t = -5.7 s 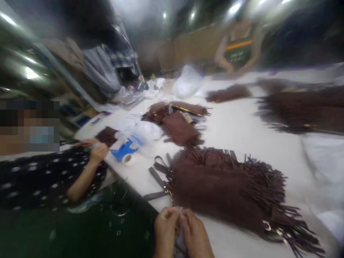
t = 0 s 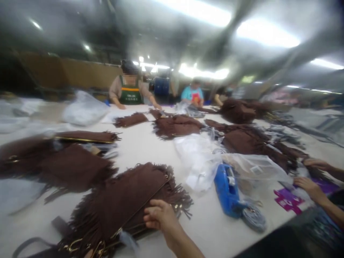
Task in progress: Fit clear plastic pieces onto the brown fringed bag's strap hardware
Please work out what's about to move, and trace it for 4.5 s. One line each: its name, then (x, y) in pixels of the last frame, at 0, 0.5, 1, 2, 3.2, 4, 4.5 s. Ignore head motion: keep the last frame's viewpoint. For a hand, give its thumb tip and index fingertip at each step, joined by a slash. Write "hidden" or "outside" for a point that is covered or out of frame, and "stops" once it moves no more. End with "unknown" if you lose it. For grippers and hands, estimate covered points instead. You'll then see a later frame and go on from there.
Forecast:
brown fringed bag with wrist strap: (132, 201) (135, 197) (143, 196) (139, 194) (139, 194) (133, 199) (129, 201)
long clear plastic sleeve: hidden hidden (200, 185) (208, 206) outside outside outside
right hand: (149, 206)/(152, 201) (194, 188)/(190, 186) (201, 193)/(199, 189) (213, 202)/(213, 208) outside outside outside

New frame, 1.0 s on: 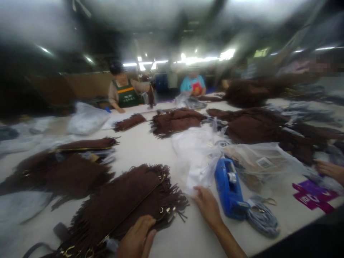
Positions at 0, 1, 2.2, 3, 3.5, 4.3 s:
brown fringed bag with wrist strap: (126, 203) (127, 200) (127, 200) (120, 205) (115, 208) (103, 216)
long clear plastic sleeve: (195, 185) (191, 213) outside outside outside outside
left hand: (152, 234)/(156, 225) (191, 227)/(193, 204) outside outside outside outside
right hand: (196, 194)/(194, 189) (197, 209)/(198, 215) outside outside outside outside

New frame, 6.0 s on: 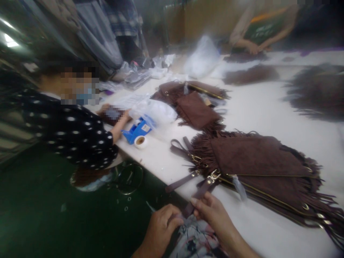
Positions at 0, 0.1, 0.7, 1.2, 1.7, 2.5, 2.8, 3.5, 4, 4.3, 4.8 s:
long clear plastic sleeve: (176, 219) (176, 219) (175, 216) (175, 215) (174, 216) (178, 220) (180, 225) (179, 204) (193, 208) (191, 215) (187, 214)
left hand: (181, 218)/(181, 221) (180, 219)/(181, 222) (178, 217)/(179, 219) (178, 216)/(179, 218) (178, 218)/(181, 221) (183, 222)/(187, 222) (185, 219)/(187, 227) (184, 203)/(184, 202) (188, 219)/(189, 231) (188, 227)/(181, 230) (190, 223)/(191, 227)
right hand: (192, 198)/(193, 199) (191, 199)/(193, 199) (193, 198)/(195, 197) (195, 199)/(197, 204) (195, 200)/(197, 204) (195, 200)/(197, 203) (195, 200)/(197, 202) (196, 223)/(194, 209) (201, 203)/(199, 202) (200, 204)/(200, 206) (196, 214)/(193, 211)

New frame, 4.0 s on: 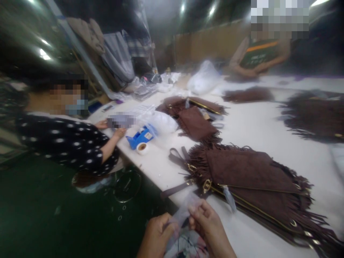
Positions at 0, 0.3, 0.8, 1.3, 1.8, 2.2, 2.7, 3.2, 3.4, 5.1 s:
brown fringed bag with wrist strap: (247, 173) (247, 173) (247, 173) (247, 173) (247, 173) (245, 174) (243, 173) (244, 172) (244, 173) (236, 174)
long clear plastic sleeve: (183, 212) (182, 219) (178, 217) (177, 220) (176, 226) (169, 222) (179, 221) (176, 210) (179, 228) hidden
left hand: (178, 222)/(178, 234) (178, 231)/(171, 233) (180, 225)/(181, 230) (173, 221)/(173, 227) (174, 225)/(173, 232) (166, 227)/(163, 232) (179, 228)/(177, 227) (178, 214)/(179, 212) (177, 235)/(173, 235) unknown
right hand: (190, 206)/(190, 207) (189, 207)/(190, 211) (185, 217)/(183, 215) (189, 216)/(186, 211) (187, 223)/(181, 223) (201, 210)/(200, 216) (187, 218)/(184, 221) (188, 210)/(189, 211) (187, 204)/(187, 215) unknown

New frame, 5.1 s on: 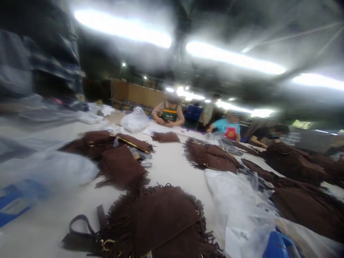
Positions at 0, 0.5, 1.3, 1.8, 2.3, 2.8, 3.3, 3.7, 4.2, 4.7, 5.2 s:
brown fringed bag with wrist strap: (161, 222) (161, 222) (171, 219) (170, 220) (168, 219) stops

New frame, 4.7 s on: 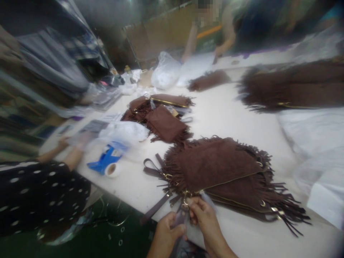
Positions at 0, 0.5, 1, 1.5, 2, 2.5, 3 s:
long clear plastic sleeve: (180, 224) (180, 220) (181, 223) (185, 233) stops
left hand: (188, 226)/(184, 223) (183, 225)/(181, 220) (189, 227)/(189, 220) (186, 226)/(189, 228) (182, 217)/(182, 219) (184, 220)/(183, 221) (183, 207)/(181, 215)

